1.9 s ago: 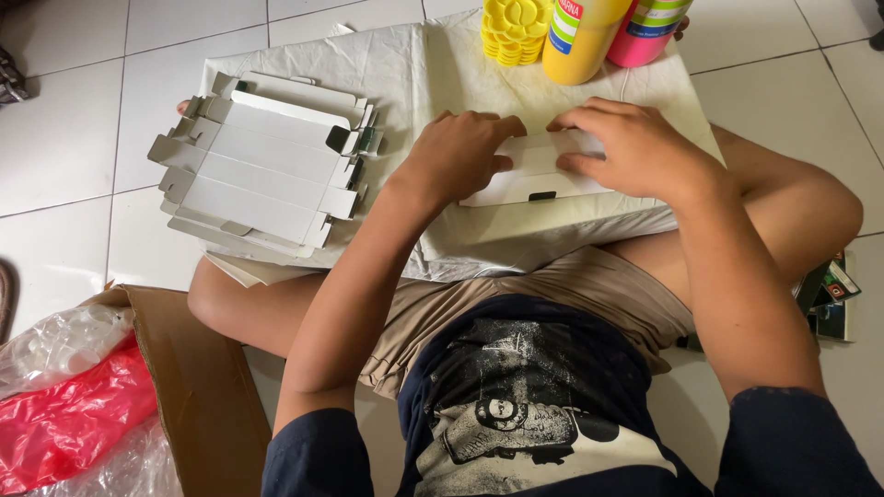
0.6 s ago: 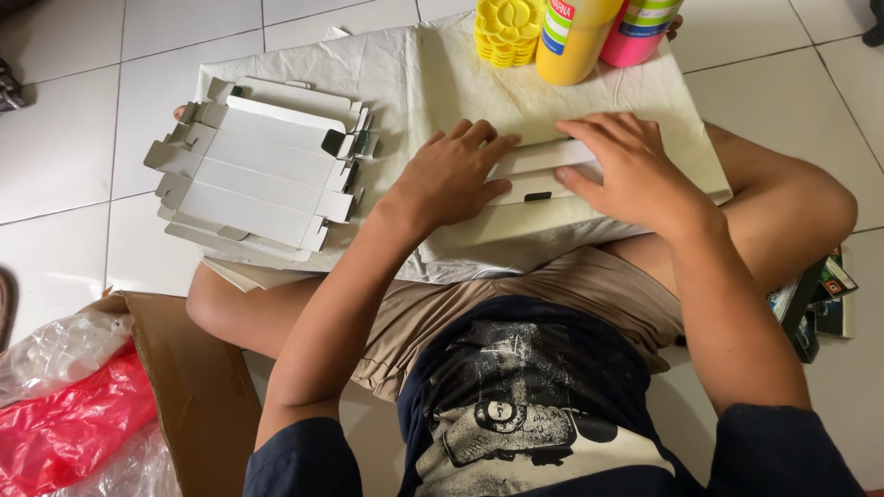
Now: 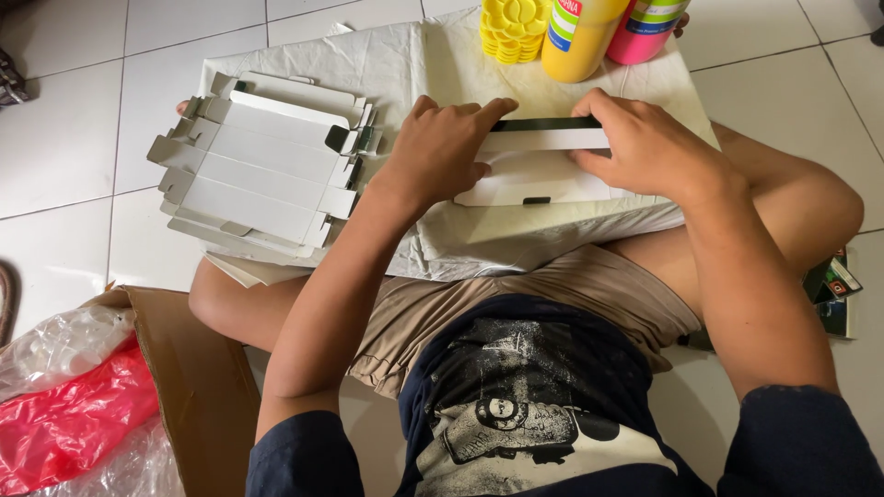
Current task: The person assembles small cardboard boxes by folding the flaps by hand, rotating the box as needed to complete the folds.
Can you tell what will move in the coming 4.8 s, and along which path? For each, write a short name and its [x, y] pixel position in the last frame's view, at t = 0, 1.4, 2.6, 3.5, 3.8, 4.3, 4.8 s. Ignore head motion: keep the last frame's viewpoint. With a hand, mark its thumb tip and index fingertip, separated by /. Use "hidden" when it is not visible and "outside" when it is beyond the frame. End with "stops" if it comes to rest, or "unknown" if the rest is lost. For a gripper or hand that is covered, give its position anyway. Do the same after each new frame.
small dark green and white cardboard box: [536, 160] [544, 193] [565, 201] [549, 172] [556, 167] [543, 184] [511, 186]
left hand: [486, 174]/[509, 101] [461, 213]/[510, 189] [547, 235]/[522, 199] [521, 194]/[534, 151] [518, 203]/[539, 193] [551, 168]/[549, 114] [521, 130]/[509, 119]
right hand: [581, 158]/[584, 120] [610, 179]/[587, 152] [598, 227]/[571, 175] [555, 194]/[560, 182] [554, 213]/[568, 181] [568, 196]/[560, 176] [614, 132]/[649, 87]

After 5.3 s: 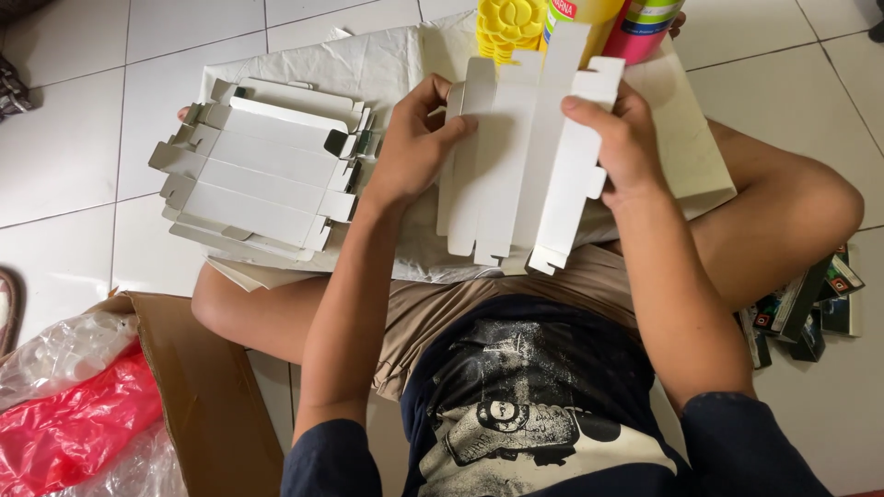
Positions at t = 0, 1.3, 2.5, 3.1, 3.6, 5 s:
small dark green and white cardboard box: [522, 163] [507, 201] [504, 203] [505, 208] [502, 212] [497, 217]
left hand: [473, 121]/[453, 116] [465, 161]/[482, 122] [471, 130]/[455, 72] [480, 134]/[455, 69] [480, 132]/[470, 92] [487, 142]/[480, 107]
right hand: [566, 109]/[571, 84] [518, 106]/[541, 116] [539, 112]/[547, 116] [503, 116]/[509, 114] [510, 118]/[505, 118] [525, 135]/[536, 99]

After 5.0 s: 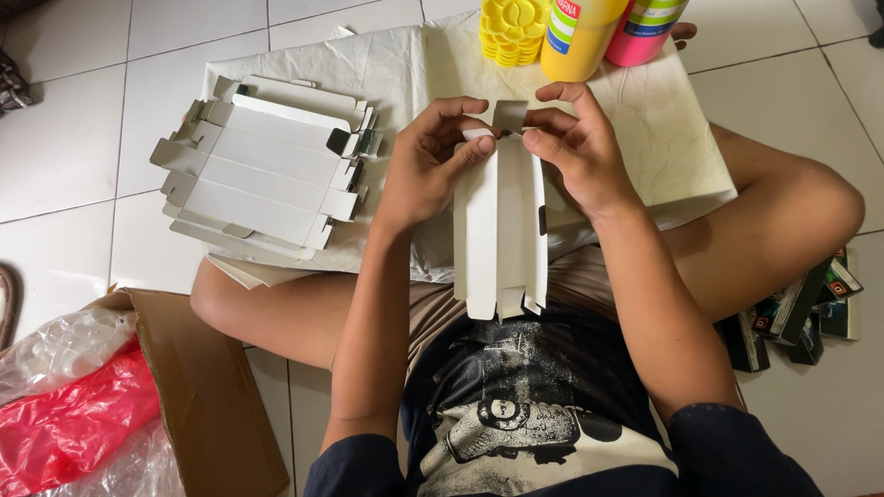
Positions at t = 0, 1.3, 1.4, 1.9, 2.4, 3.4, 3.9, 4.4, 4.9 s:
small dark green and white cardboard box: [500, 218] [533, 157] [533, 162] [518, 179] [504, 183] stops
left hand: [491, 144]/[485, 108] [530, 131]/[517, 136] [537, 137]/[525, 142] [521, 162]/[507, 164] [507, 169]/[469, 155] [493, 163]/[458, 147] [481, 153]/[491, 147] [495, 164]/[481, 154] [497, 164]/[478, 154]
right hand: [528, 137]/[539, 101] [555, 127]/[565, 125] [543, 142]/[560, 135] [533, 170]/[545, 155] [519, 184]/[552, 161] [537, 159]/[578, 149] [538, 150]/[555, 148] [540, 155]/[560, 148] [546, 155]/[578, 147]

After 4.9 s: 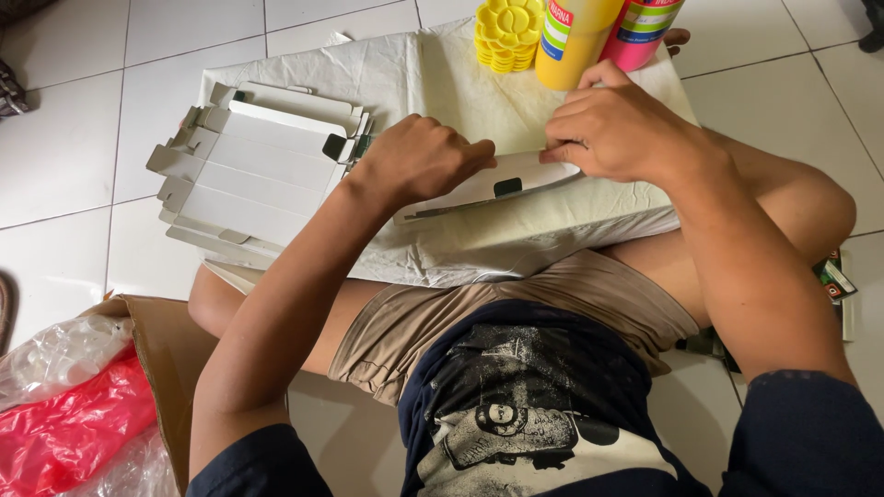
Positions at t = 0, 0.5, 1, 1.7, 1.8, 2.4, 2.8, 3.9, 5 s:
small dark green and white cardboard box: [503, 182] [516, 164] [505, 204] [528, 207] [528, 208] [521, 208] [525, 212] [472, 217] [454, 216]
left hand: [492, 168]/[474, 158] [491, 165]/[474, 182] [518, 146]/[504, 116] [507, 158]/[499, 139] [506, 156]/[495, 131] [510, 152]/[494, 121] [509, 160]/[516, 118] [490, 145]/[477, 128] [498, 154]/[502, 115]
right hand: [541, 159]/[572, 151] [589, 115]/[614, 97] [517, 142]/[531, 120] [535, 123]/[528, 120] [533, 126]/[522, 111] [530, 117]/[517, 116] [532, 129]/[528, 114] [524, 129]/[518, 130] [517, 141]/[524, 155]

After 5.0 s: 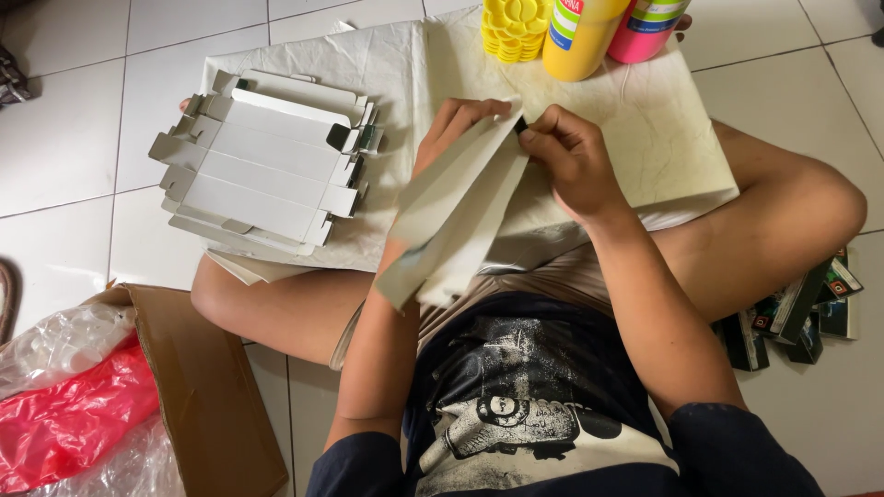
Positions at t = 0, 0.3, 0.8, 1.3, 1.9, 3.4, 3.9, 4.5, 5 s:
small dark green and white cardboard box: [459, 207] [462, 215] [481, 215] [485, 215] [481, 195] [468, 200] [464, 203] [458, 192] [451, 145]
left hand: [504, 145]/[509, 105] [502, 150]/[509, 120] [503, 158]/[510, 126] [505, 164]/[511, 137] [495, 150]/[506, 130] [507, 154]/[511, 143] [499, 161]/[508, 150] [489, 146]/[492, 133] [499, 177]/[459, 76]
right hand: [524, 132]/[530, 146] [524, 134]/[527, 148] [519, 134]/[521, 137] [522, 139]/[524, 145] [525, 142]/[522, 150] [529, 141]/[526, 150] [535, 151]/[545, 162] [515, 138]/[530, 155] [534, 145]/[556, 162]

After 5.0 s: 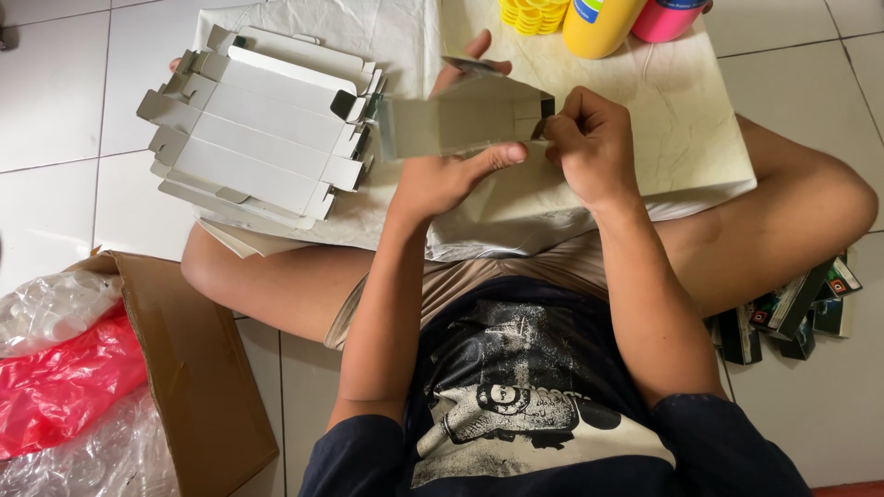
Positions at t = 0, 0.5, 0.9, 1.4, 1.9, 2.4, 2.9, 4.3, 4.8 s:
small dark green and white cardboard box: [467, 117] [558, 121] [559, 135] [524, 172] [514, 177] [509, 182] [506, 177] [523, 169] [480, 173]
left hand: [520, 153]/[483, 40] [537, 168]/[507, 181] [548, 144]/[506, 105] [529, 131]/[525, 88] [528, 131]/[526, 92] [527, 131]/[532, 98] [528, 123]/[523, 104] [537, 143]/[540, 81] [532, 123]/[529, 95]
right hand: [553, 123]/[575, 142] [610, 109]/[605, 62] [575, 96]/[597, 65] [568, 99]/[573, 86] [557, 103]/[553, 96] [557, 107]/[544, 87] [559, 105]/[552, 96] [572, 93]/[586, 109] [552, 115]/[559, 111]

